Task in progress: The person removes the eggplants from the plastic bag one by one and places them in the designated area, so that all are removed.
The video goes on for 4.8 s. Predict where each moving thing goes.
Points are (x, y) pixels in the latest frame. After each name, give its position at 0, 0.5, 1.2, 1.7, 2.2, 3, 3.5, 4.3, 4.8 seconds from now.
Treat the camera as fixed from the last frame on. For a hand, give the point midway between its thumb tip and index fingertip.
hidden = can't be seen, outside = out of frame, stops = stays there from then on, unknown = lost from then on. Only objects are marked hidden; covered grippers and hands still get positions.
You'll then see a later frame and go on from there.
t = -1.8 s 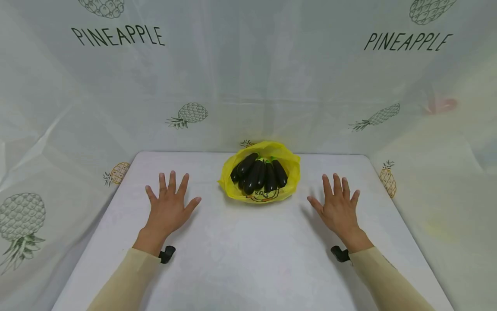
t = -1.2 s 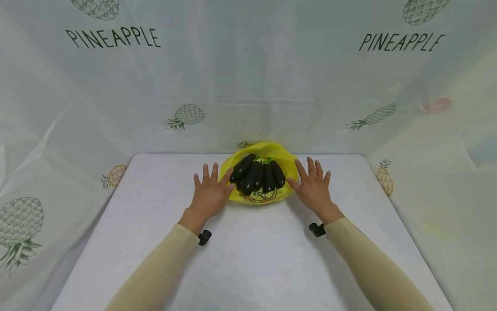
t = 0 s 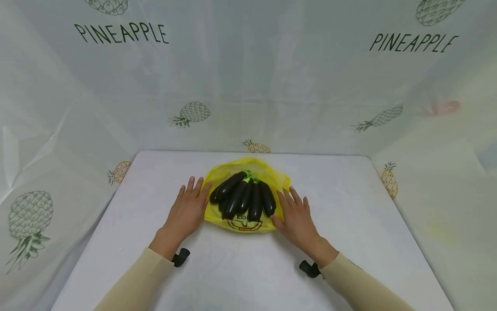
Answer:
yellow plastic bag: (246, 196) (250, 203) stops
dark purple eggplant: (267, 198) (270, 204) (272, 203) (272, 202) (271, 202) (270, 202) (266, 204) (301, 180) (307, 182)
left hand: (208, 193) (215, 195) (216, 203) (216, 197) stops
right hand: (276, 205) (281, 214) (287, 213) (286, 209) (270, 195) (267, 194) (265, 197) (303, 175) (310, 177)

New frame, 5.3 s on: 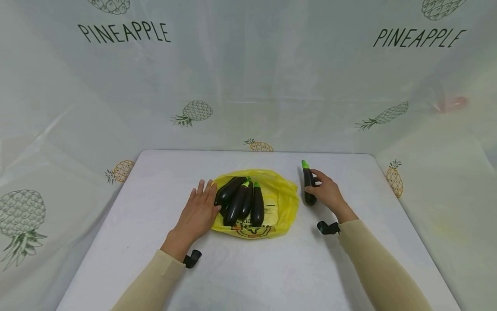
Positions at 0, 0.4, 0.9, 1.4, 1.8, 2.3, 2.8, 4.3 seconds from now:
right hand: (311, 180) (311, 181) (313, 181) (314, 180) (314, 177) (306, 172) (272, 188) (262, 196)

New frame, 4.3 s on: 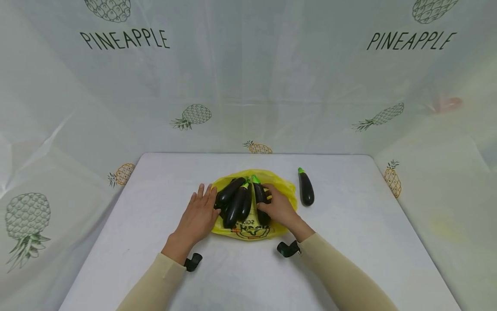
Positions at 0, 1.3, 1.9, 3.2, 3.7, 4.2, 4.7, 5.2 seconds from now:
dark purple eggplant: (262, 203) (269, 192) (280, 184) (317, 175) (317, 181) (316, 186) stops
right hand: (261, 197) (272, 186) (284, 177) (324, 167) (324, 173) stops

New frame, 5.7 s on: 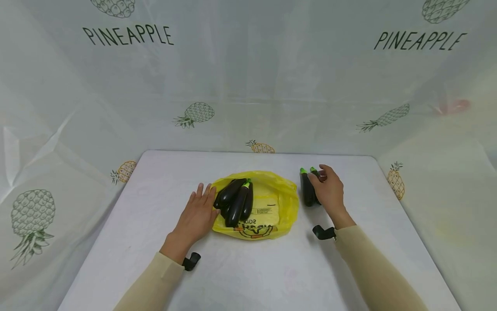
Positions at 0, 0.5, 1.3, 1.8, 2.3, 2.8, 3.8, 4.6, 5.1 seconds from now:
dark purple eggplant: (248, 203) (248, 203) (252, 198) (255, 194) (257, 194) (266, 192) (282, 184) (320, 172) (340, 179)
right hand: (319, 170) (274, 185) (258, 202) (258, 190) (258, 191) (267, 189) (284, 179) (324, 167) (344, 173)

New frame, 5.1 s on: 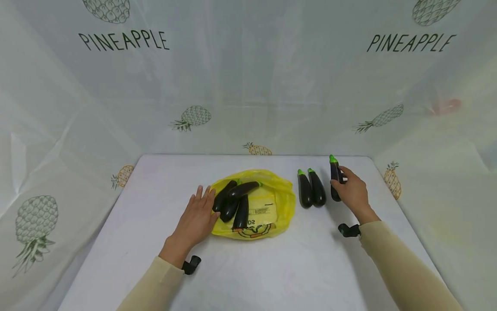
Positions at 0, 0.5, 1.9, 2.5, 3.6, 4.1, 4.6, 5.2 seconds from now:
dark purple eggplant: (336, 180) (334, 185) (329, 187) stops
dark purple eggplant: (241, 213) (241, 213) (241, 213) (241, 213) (241, 213) (241, 214) (241, 214) (263, 205)
right hand: (341, 174) (338, 179) (336, 181) (334, 173) (263, 190) (244, 201) (240, 206) (265, 200)

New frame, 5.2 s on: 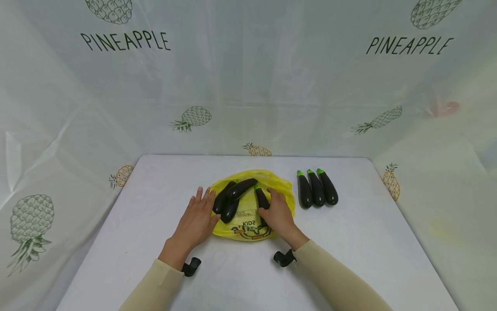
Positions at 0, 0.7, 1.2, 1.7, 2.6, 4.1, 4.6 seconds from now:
dark purple eggplant: (262, 206) (265, 204) (270, 199) (271, 199) (269, 194) (276, 195) (286, 190)
right hand: (265, 200) (266, 200) (271, 197) (272, 196) (270, 192) (278, 191) (289, 186)

